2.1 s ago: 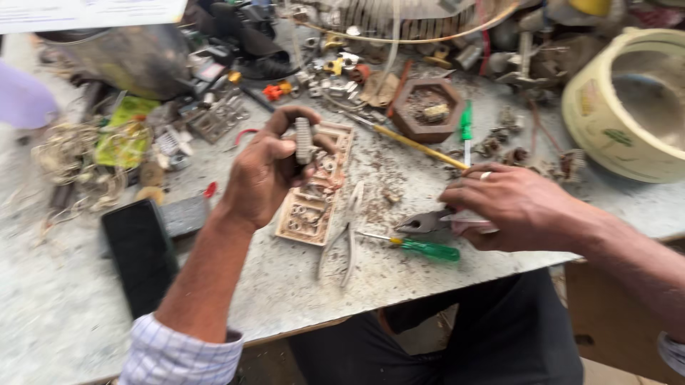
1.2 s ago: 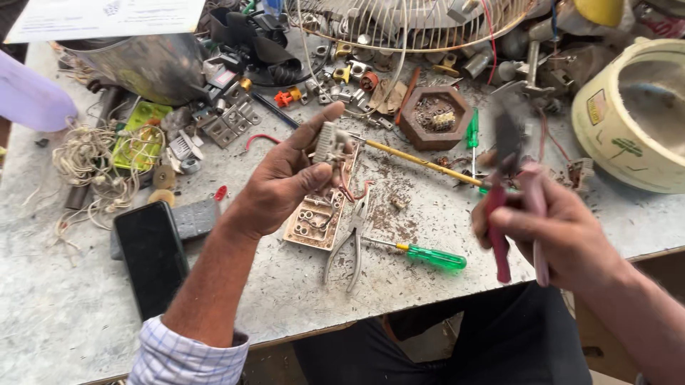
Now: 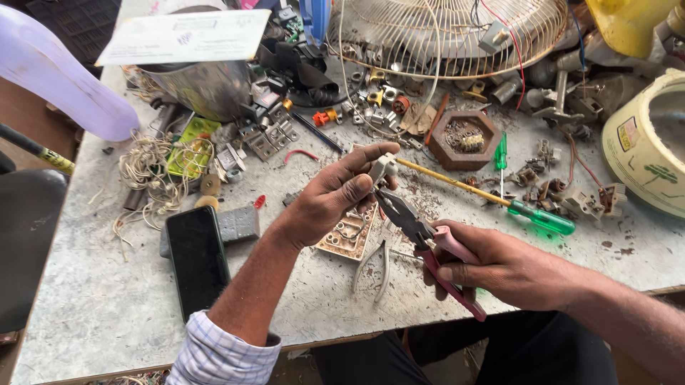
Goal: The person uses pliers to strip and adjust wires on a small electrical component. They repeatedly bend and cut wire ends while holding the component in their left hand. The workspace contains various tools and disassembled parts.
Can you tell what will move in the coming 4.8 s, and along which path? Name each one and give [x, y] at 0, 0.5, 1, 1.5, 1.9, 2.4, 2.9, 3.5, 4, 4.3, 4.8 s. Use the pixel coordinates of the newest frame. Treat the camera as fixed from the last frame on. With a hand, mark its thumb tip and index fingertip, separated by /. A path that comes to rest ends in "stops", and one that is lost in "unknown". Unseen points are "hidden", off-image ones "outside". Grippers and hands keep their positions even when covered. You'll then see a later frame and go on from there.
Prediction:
pink-handled combination pliers: [424, 235] [432, 240] [433, 237] [438, 237] [431, 236] [441, 223] [434, 185] [443, 209] [445, 223] [447, 224] [445, 216]
small grey electrical socket with red wire: [382, 170] [382, 181] [386, 175] [392, 179] [381, 178] [383, 175] [368, 167] [382, 168] [381, 167] [384, 169] [384, 172]
left hand: [369, 179]/[394, 146] [361, 180]/[392, 159] [360, 190]/[385, 136] [381, 189]/[399, 174] [377, 195]/[387, 171] [384, 187]/[387, 170] [365, 171]/[371, 174] [379, 186]/[394, 160] [374, 186]/[392, 158] [378, 188]/[397, 162] [377, 189]/[393, 165]
right hand: [437, 269]/[421, 262] [438, 268]/[440, 277] [438, 269]/[435, 282] [447, 270]/[454, 273] [436, 270]/[450, 281] [440, 238]/[446, 232] [447, 187]/[471, 163] [444, 232]/[447, 234] [455, 229]/[468, 251] [458, 228]/[469, 251] [453, 237]/[473, 242]

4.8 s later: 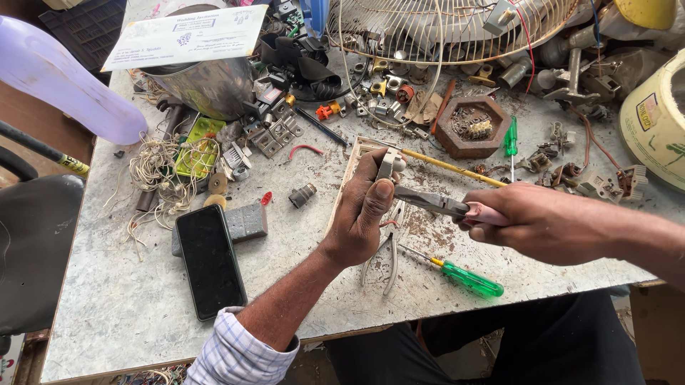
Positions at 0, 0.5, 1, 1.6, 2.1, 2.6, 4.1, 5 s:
pink-handled combination pliers: [456, 209] [454, 189] [460, 215] [460, 214] [454, 209] [501, 231] [530, 233] [530, 233]
small grey electrical socket with red wire: [391, 166] [388, 165] [387, 167] [392, 169] [379, 164] [387, 168] [410, 185] [406, 180]
left hand: [383, 185]/[400, 158] [382, 177]/[400, 166] [379, 182]/[403, 164] [385, 183]/[405, 163] [378, 178]/[399, 163] [381, 182]/[401, 166] [412, 206]/[413, 173] [410, 197]/[407, 167]
right hand: [464, 230]/[486, 235] [478, 199]/[486, 166] [478, 231]/[489, 246] [468, 228]/[483, 235] [502, 209]/[482, 190] [528, 225]/[542, 222] [420, 212]/[414, 209] [417, 207]/[408, 209]

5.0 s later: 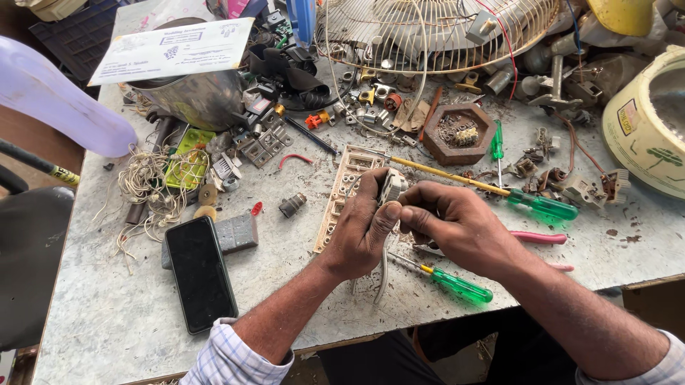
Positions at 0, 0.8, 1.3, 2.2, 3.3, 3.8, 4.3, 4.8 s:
pink-handled combination pliers: [514, 238] [514, 238] [514, 238] [514, 238] [514, 238] [514, 238] [514, 238] [464, 246]
small grey electrical socket with red wire: [393, 188] [393, 184] [393, 184] [385, 176] [386, 179] [392, 177] [391, 179] [384, 182]
left hand: [395, 205]/[394, 175] [396, 199]/[392, 169] [394, 198]/[390, 171] [380, 187]/[391, 175] [372, 181]/[398, 191] [380, 183]/[402, 185] [380, 186]/[401, 178] [361, 177]/[407, 175]
right hand: [404, 214]/[396, 216] [409, 202]/[397, 214] [405, 203]/[393, 216] [419, 198]/[418, 185] [394, 198]/[396, 181] [395, 203]/[398, 189] [426, 200]/[427, 193] [477, 273]/[471, 228]

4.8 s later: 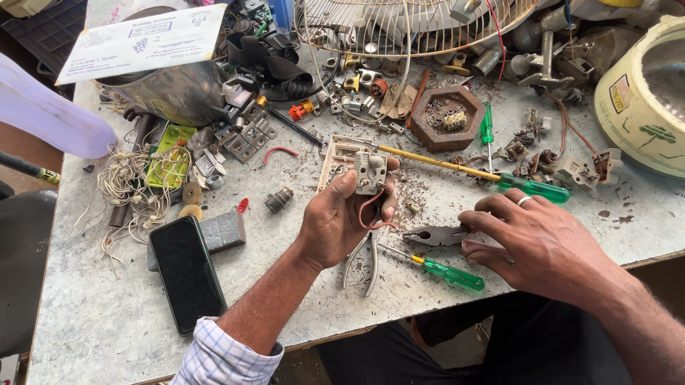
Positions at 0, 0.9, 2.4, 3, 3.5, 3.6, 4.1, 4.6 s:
pink-handled combination pliers: [455, 235] [449, 267] [438, 266] [411, 332] [444, 261] [439, 266] [493, 258] [478, 217]
small grey electrical socket with red wire: [370, 173] [377, 175] [397, 190] [277, 139] [341, 161] [342, 165] [343, 171] [349, 183]
left hand: [346, 169]/[394, 165] [377, 207]/[381, 154] [408, 222]/[404, 165] [281, 147]/[276, 112] [338, 183]/[346, 143] [337, 184]/[348, 146] [332, 183]/[359, 157] [326, 180]/[371, 170]
right hand: [469, 262]/[463, 216] [449, 302]/[434, 275] [432, 290]/[410, 271] [402, 361]/[394, 345] [448, 291]/[413, 264] [447, 310]/[418, 273] [502, 306]/[471, 265] [489, 248]/[492, 202]

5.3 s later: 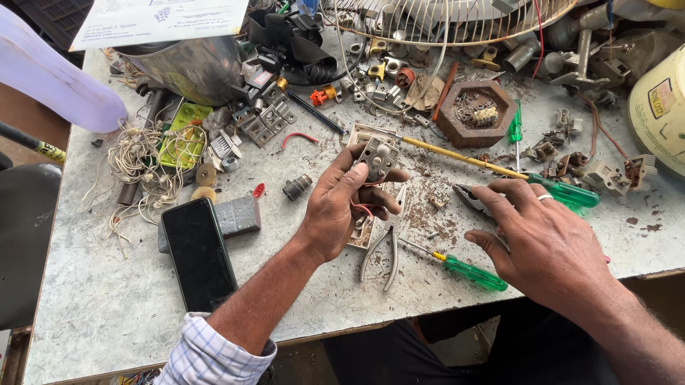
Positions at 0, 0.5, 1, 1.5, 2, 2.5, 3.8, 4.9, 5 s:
pink-handled combination pliers: [484, 207] [514, 206] [514, 206] [514, 206] [514, 206] [514, 206] [508, 211] [438, 252] [437, 252]
small grey electrical socket with red wire: [377, 160] [391, 194] [401, 209] [366, 155] [362, 165] [362, 169] [381, 176] [394, 192] [394, 193]
left hand: [359, 164]/[382, 149] [372, 183]/[403, 174] [382, 197]/[420, 190] [342, 154]/[365, 151] [366, 176]/[371, 148] [367, 186]/[379, 149] [392, 194]/[402, 162] [396, 199]/[404, 174] [394, 200]/[404, 174]
right hand: [472, 239]/[475, 184] [462, 226]/[455, 186] [420, 218]/[404, 206] [476, 202]/[470, 174] [470, 192]/[461, 169] [466, 223]/[462, 204] [511, 233]/[529, 200] [445, 287]/[428, 256] [448, 287]/[429, 264]

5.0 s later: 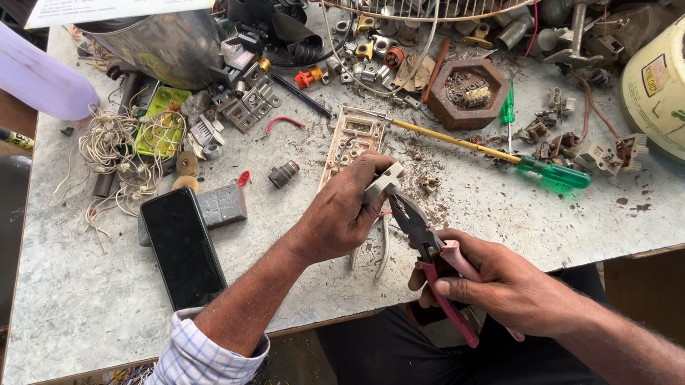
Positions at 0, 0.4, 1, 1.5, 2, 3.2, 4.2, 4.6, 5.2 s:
pink-handled combination pliers: [428, 244] [431, 243] [430, 245] [436, 251] [442, 236] [443, 218] [445, 225] [442, 219] [411, 184]
small grey electrical socket with red wire: [383, 183] [385, 185] [385, 185] [391, 196] [386, 189] [361, 170] [376, 183] [369, 181] [339, 161]
left hand: [383, 190]/[394, 163] [383, 190]/[397, 165] [388, 194]/[398, 165] [387, 207]/[397, 173] [383, 203]/[389, 170] [381, 184]/[382, 164] [381, 194]/[383, 168] [375, 195]/[380, 176] [342, 169]/[354, 174]
right hand: [439, 280]/[420, 255] [439, 278]/[418, 245] [441, 284]/[415, 252] [445, 286]/[416, 260] [442, 265]/[435, 256] [445, 251]/[429, 246] [452, 264]/[453, 265] [441, 250]/[454, 239] [445, 194]/[446, 191]

